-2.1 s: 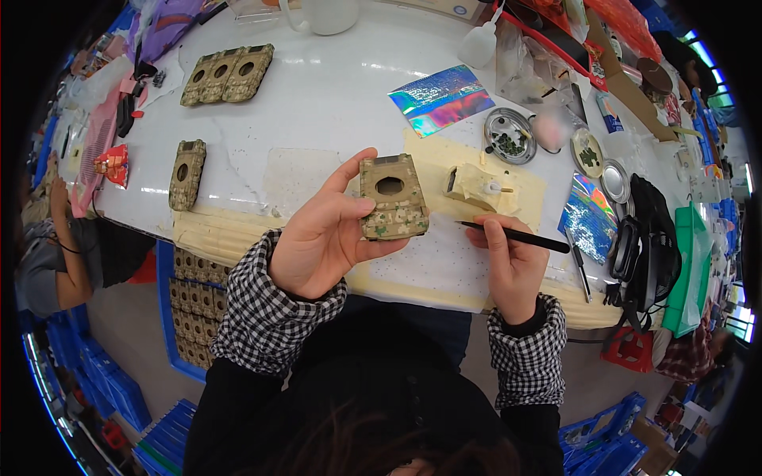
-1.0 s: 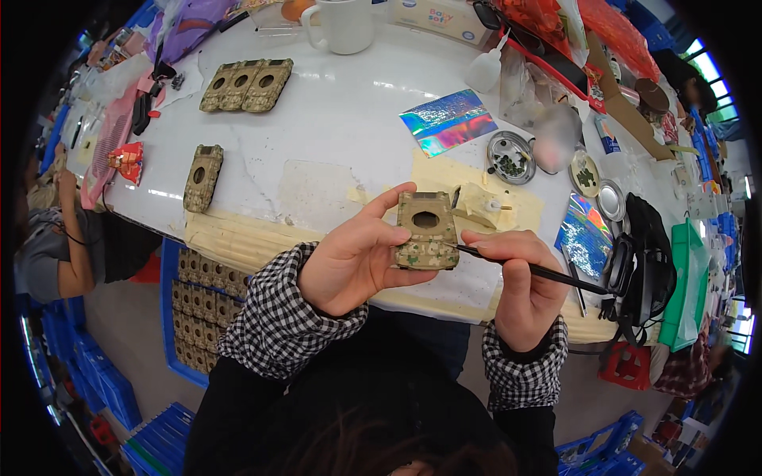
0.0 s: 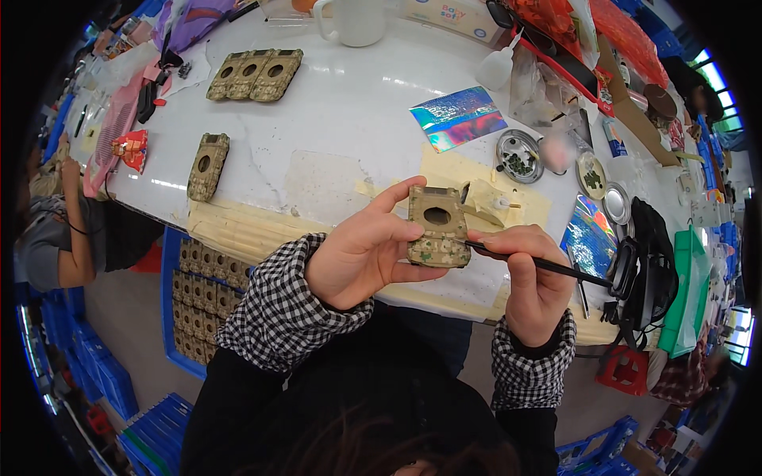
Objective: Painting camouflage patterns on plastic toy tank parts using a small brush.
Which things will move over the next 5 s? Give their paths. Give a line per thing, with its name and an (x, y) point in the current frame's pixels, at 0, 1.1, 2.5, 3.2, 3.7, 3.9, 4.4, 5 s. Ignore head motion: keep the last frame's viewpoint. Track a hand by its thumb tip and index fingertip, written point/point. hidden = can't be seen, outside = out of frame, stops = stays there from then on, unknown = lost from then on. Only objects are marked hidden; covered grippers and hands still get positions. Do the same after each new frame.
camouflage toy tank hull: (437, 226) (435, 225) (434, 224) (434, 223) (434, 222) (434, 221) (427, 209) (428, 211)
black tweezers: (537, 262) (535, 262) hidden (532, 258) (532, 257) (536, 253) (565, 255) (537, 238)

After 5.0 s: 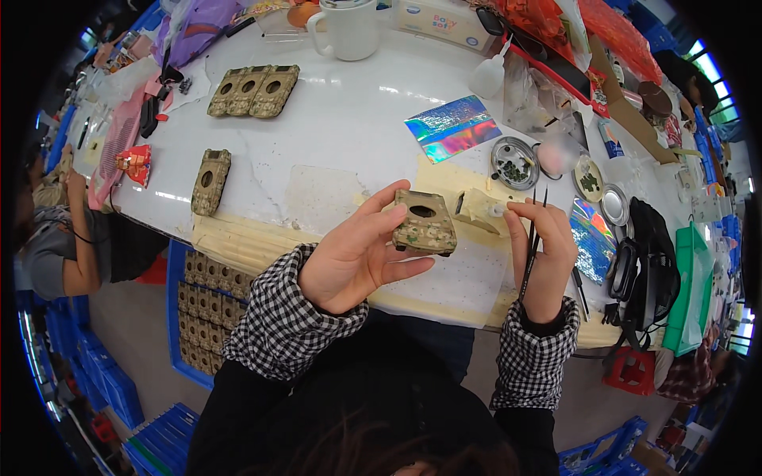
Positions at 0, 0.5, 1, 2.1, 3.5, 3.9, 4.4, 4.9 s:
camouflage toy tank hull: (424, 221) (432, 234) (432, 238) (376, 198) hidden (387, 205) (422, 235) (429, 240)
black tweezers: (532, 244) (540, 270) (528, 270) (540, 247) (480, 285) (487, 284) (536, 261) (535, 256)
left hand: (392, 204)/(413, 186) (401, 210)/(428, 197) (402, 213)/(428, 199) (338, 185)/(373, 161) unknown
right hand: (512, 216)/(521, 207) (509, 244)/(506, 234) (495, 240)/(492, 234) (526, 226)/(536, 199) (444, 279)/(450, 276) (454, 279)/(458, 275) (494, 262)/(496, 254) (499, 256)/(491, 246)

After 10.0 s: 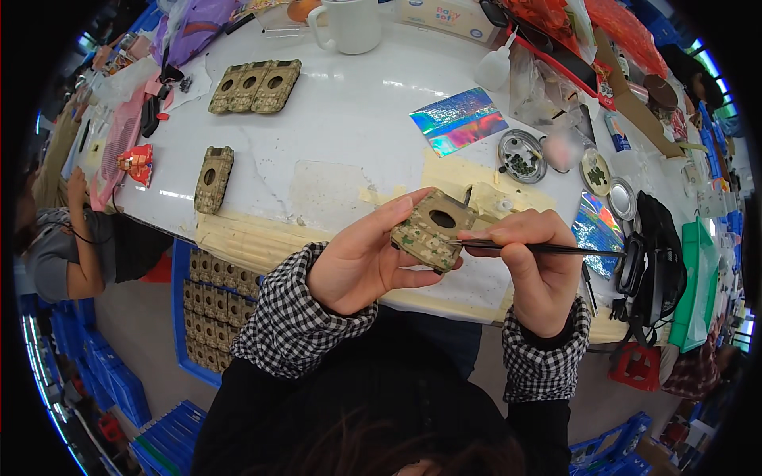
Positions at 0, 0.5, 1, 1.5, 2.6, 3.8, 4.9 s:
camouflage toy tank hull: (435, 230) (434, 230) (434, 231) (434, 231) (436, 230) (437, 230) (448, 248)
black tweezers: (539, 248) (539, 248) (538, 249) (538, 247) (538, 245) (539, 246) (547, 270)
right hand: (506, 246)/(501, 236) (509, 248)/(501, 236) (506, 246)/(500, 238) (507, 247)/(501, 237) (507, 243)/(500, 236) (503, 246)/(498, 238) (521, 273)/(513, 253)

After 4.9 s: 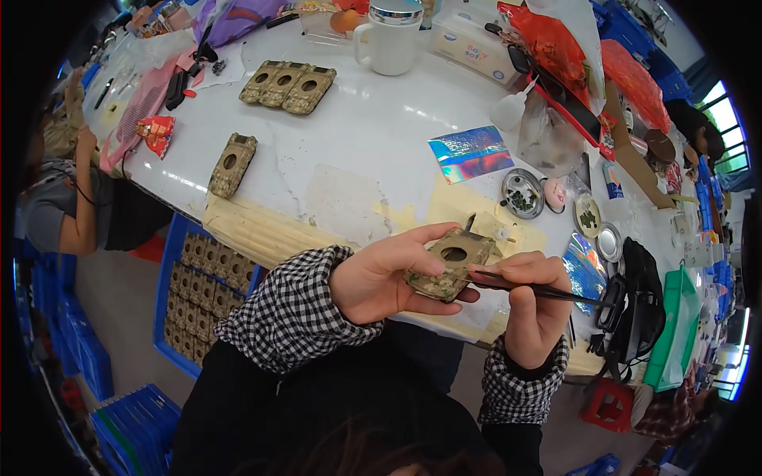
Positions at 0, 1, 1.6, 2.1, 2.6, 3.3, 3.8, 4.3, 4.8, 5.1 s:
camouflage toy tank hull: (450, 264) (455, 270) (457, 266) (456, 266) (455, 266) (455, 265) (455, 265) (437, 212) (440, 217) (426, 217)
black tweezers: (538, 289) hidden (539, 305) (539, 310) (536, 310) (534, 310) (536, 306) (588, 290) (592, 310) (574, 303)
left hand: (440, 263)/(464, 232) (450, 275)/(469, 235) (451, 283)/(462, 222) stops

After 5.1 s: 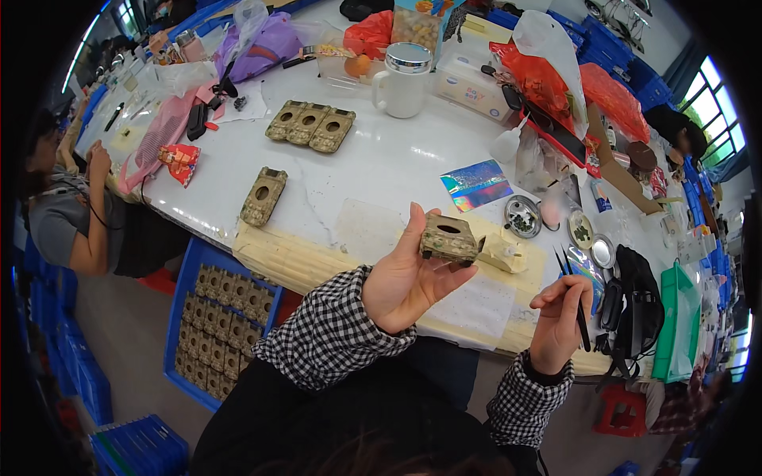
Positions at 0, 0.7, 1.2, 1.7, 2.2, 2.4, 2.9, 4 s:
camouflage toy tank hull: (449, 239) (455, 243) (469, 261) (467, 265) (332, 232) (303, 223) (298, 215) (316, 248)
camouflage toy tank hull: (263, 196) (263, 196) (263, 196) (263, 196) (263, 196) (263, 196) (264, 191) (361, 244)
black tweezers: (576, 300) (566, 295) (528, 283) (532, 287) (569, 310) (562, 311) (566, 317) (558, 325)
left hand: (406, 207)/(449, 215) (422, 209)/(460, 227) (437, 223)/(476, 241) (440, 228)/(472, 240) (327, 222)/(318, 195) (304, 210)/(291, 190) (305, 214)/(278, 202) (285, 239)/(337, 223)
right hand: (581, 286)/(566, 280) (562, 285)/(554, 277) (466, 302)/(504, 278) (471, 311)/(514, 278) (565, 300)/(560, 299) (554, 296)/(552, 299) (561, 302)/(558, 307) (552, 316)/(548, 319)

